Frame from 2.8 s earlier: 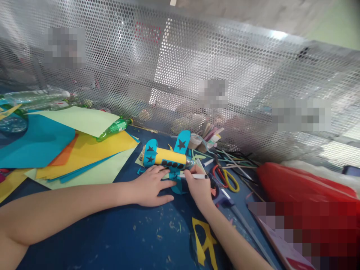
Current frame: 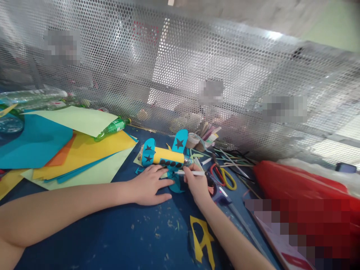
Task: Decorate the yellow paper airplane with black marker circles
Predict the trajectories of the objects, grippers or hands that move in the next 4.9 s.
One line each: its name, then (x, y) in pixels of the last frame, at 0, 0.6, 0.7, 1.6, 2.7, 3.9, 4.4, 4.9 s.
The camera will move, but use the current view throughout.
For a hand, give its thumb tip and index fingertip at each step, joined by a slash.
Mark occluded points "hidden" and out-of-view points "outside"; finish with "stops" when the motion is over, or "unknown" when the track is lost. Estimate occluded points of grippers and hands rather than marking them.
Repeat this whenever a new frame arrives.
right hand: (184, 167)/(187, 176) (187, 162)/(188, 172) (188, 161)/(186, 171) (182, 163)/(186, 175) (182, 165)/(186, 173) (178, 167)/(183, 175) stops

